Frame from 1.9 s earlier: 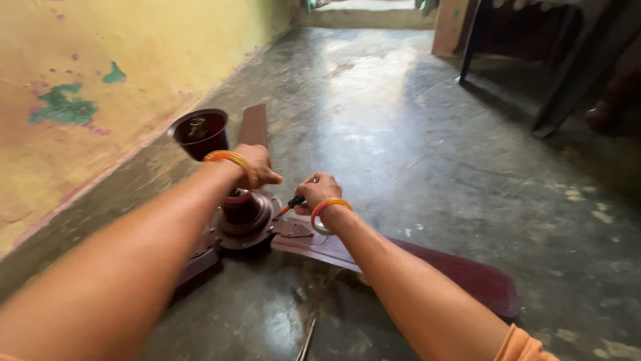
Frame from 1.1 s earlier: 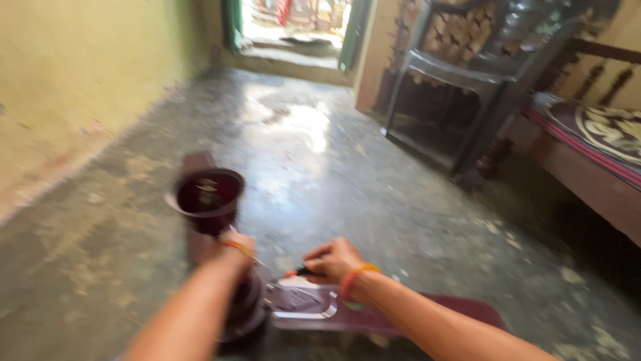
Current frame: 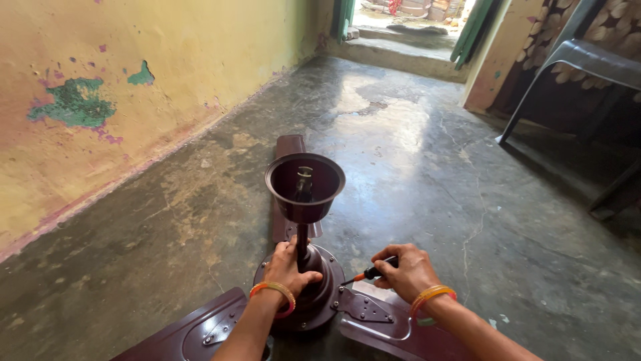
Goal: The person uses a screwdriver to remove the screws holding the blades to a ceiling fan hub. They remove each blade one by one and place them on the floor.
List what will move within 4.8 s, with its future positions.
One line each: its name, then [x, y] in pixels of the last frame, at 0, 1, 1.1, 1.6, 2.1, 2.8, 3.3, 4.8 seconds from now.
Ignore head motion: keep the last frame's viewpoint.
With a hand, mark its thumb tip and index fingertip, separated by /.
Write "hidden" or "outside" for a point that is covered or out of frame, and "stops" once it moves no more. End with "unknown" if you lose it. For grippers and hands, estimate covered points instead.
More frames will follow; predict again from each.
black and orange screwdriver: [370, 273] [360, 278] [359, 275] [353, 273] [349, 293] [352, 281] [357, 277] [344, 286]
left hand: [319, 278]/[305, 239] [322, 285]/[296, 244] [322, 283]/[298, 245] [319, 284]/[300, 246] [322, 287]/[305, 249] stops
right hand: [377, 262]/[375, 261] [371, 273]/[359, 269] [372, 269]/[360, 266] [347, 263]/[362, 258] [343, 273]/[343, 269] [357, 275]/[364, 273] [355, 264]/[371, 265] [347, 286]/[358, 285]

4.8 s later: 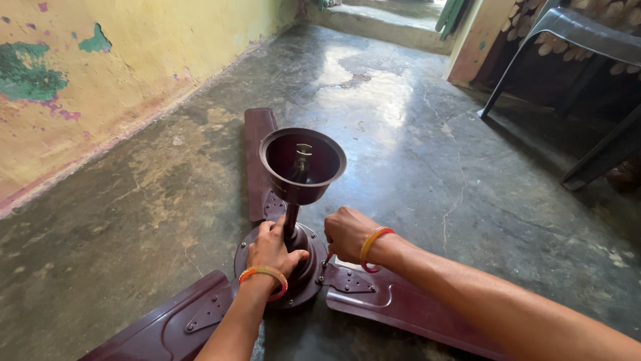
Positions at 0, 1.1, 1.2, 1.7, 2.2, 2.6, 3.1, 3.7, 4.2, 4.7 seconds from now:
black and orange screwdriver: [330, 251] [336, 255] [339, 249] [334, 252] [338, 244] [329, 254] [337, 255] [343, 244] [338, 250] [341, 243]
right hand: [333, 251]/[344, 249] [337, 238]/[339, 241] [342, 237]/[345, 238] [339, 238]/[342, 233] [345, 238]/[351, 227] [328, 241]/[334, 243] [334, 232]/[336, 233] [354, 235]/[357, 233] [340, 238]/[345, 239] [347, 234]/[353, 233]

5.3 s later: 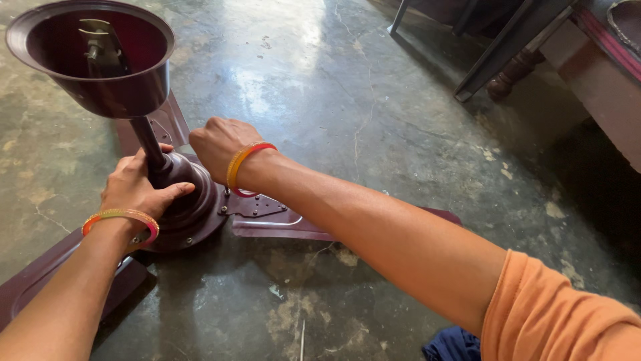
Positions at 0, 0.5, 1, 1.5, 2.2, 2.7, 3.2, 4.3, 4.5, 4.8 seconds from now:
right hand: [215, 154]/[212, 153] [221, 150]/[220, 151] [218, 152]/[219, 157] [223, 154]/[224, 159] [218, 153]/[218, 155] [229, 154]/[227, 152] [230, 154]/[229, 150] [215, 151]/[216, 146] [227, 152]/[225, 154] [216, 156]/[215, 153]

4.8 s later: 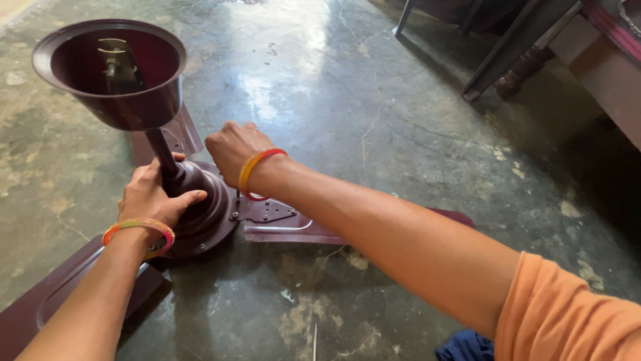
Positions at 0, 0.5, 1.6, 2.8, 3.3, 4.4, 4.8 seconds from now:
right hand: [228, 163]/[227, 160] [230, 160]/[227, 162] [228, 159]/[221, 157] [243, 166]/[244, 165] [235, 158]/[232, 160] [233, 179]/[247, 173] [234, 174]/[235, 164]

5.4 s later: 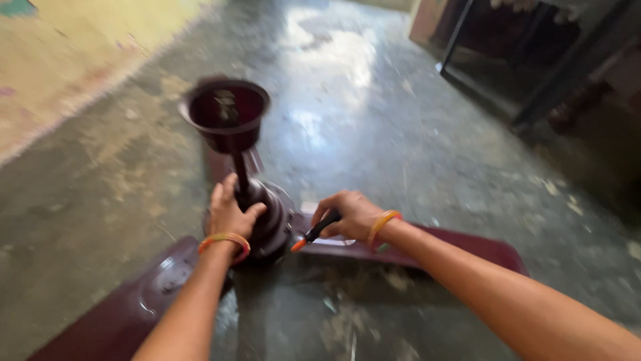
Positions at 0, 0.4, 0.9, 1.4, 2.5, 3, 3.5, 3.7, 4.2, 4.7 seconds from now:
black and orange screwdriver: [312, 234] [299, 293] [304, 301] stops
small metal screw: [291, 213] [291, 213] hidden hidden hidden [531, 217] [552, 273] [556, 271] stops
left hand: [262, 207]/[231, 175] [225, 201]/[215, 190] [240, 210]/[251, 203] [243, 222]/[258, 216] [268, 208]/[288, 204] [420, 216]/[448, 220] [527, 236]/[549, 249] [535, 239]/[553, 252] [528, 241]/[548, 252] [523, 240]/[542, 250]
right hand: [325, 235]/[317, 225] [327, 292]/[323, 281] [281, 216]/[283, 202] [282, 207]/[279, 201] [310, 192]/[308, 192] [544, 217]/[539, 212] [564, 273]/[565, 270] [569, 271]/[570, 268] [571, 272]/[570, 267] [572, 276]/[574, 265]

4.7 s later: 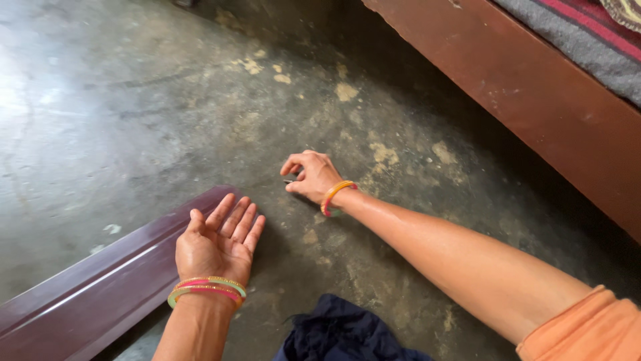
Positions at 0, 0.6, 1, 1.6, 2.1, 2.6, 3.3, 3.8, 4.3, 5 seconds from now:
left hand: [193, 213]/[233, 197] outside outside outside outside unknown
right hand: [289, 187]/[287, 172] [34, 281]/[2, 279] outside outside outside outside outside outside outside outside

